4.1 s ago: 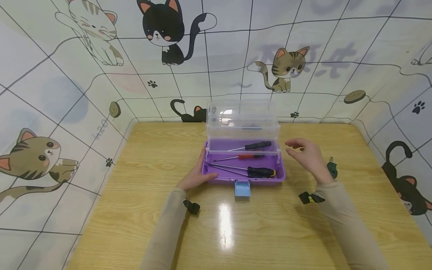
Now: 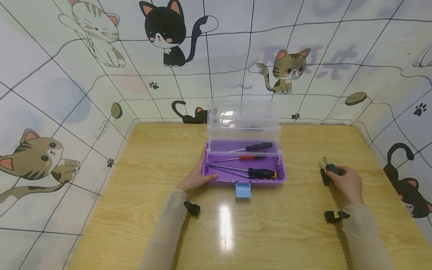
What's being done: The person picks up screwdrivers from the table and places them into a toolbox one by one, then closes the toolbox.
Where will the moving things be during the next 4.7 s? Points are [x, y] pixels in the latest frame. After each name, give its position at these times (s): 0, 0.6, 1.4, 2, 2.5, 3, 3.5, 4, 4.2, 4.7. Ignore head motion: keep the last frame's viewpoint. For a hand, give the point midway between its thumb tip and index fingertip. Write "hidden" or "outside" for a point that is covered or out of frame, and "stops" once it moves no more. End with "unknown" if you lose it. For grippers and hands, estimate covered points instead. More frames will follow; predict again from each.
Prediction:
stubby green-handled screwdriver: [331, 168] [334, 164] [328, 154] [318, 151] [308, 148] [299, 143] [293, 140] [286, 136] [282, 134] [276, 132]
right hand: [336, 169] [339, 165] [332, 155] [322, 152] [312, 148] [303, 144] [297, 141] [290, 137] [286, 135] [280, 133]

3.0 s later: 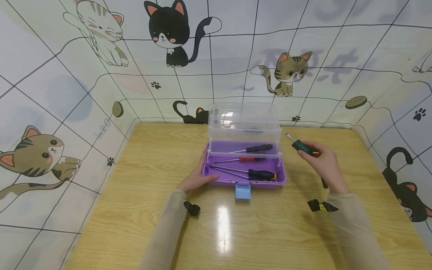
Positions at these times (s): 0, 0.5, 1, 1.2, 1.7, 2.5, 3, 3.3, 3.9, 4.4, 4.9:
stubby green-handled screwdriver: [300, 146] [294, 142] [287, 138] [283, 136] [277, 134] [267, 126] [260, 122] [255, 121] [251, 124] stops
right hand: [303, 146] [298, 143] [291, 138] [287, 137] [281, 135] [271, 127] [265, 122] [260, 120] [257, 121] [268, 117] [273, 120]

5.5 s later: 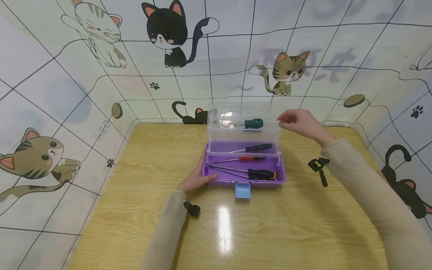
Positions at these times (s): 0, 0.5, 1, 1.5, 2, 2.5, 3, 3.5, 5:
right hand: [282, 123] [288, 128] [294, 133] [299, 137] [305, 145] [310, 153] [316, 162] [321, 166] [325, 176]

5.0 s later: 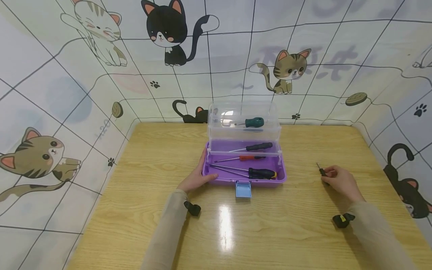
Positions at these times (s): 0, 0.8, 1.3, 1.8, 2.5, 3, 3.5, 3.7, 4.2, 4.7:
small black screwdriver: [322, 172] [315, 167] [310, 161] [304, 155] [295, 142] [289, 132] [283, 124] [282, 122] [279, 119] [274, 114]
right hand: [326, 175] [320, 171] [314, 164] [309, 158] [301, 145] [294, 135] [290, 127] [288, 125] [286, 121] [281, 117]

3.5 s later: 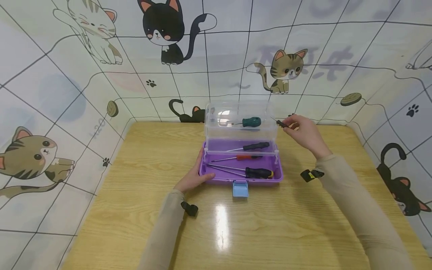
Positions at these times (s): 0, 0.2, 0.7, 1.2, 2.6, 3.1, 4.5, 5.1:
small black screwdriver: [280, 124] [278, 122] [275, 119] [272, 114] [257, 109] [251, 109] stops
right hand: [287, 126] [285, 124] [283, 121] [278, 116] [260, 108] [256, 107] [275, 103] [279, 109]

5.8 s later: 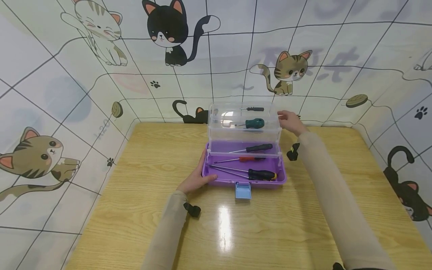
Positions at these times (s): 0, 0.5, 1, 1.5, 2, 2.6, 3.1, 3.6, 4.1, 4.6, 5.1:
left hand: [214, 161] [214, 162] [213, 161] [214, 161] [214, 161] [214, 161] [214, 161] [213, 161] [213, 162] [205, 152] [201, 122]
right hand: [279, 116] [278, 116] [279, 116] [282, 115] [285, 113] [290, 104] [287, 102] [288, 100] [287, 108] [287, 113] [288, 117]

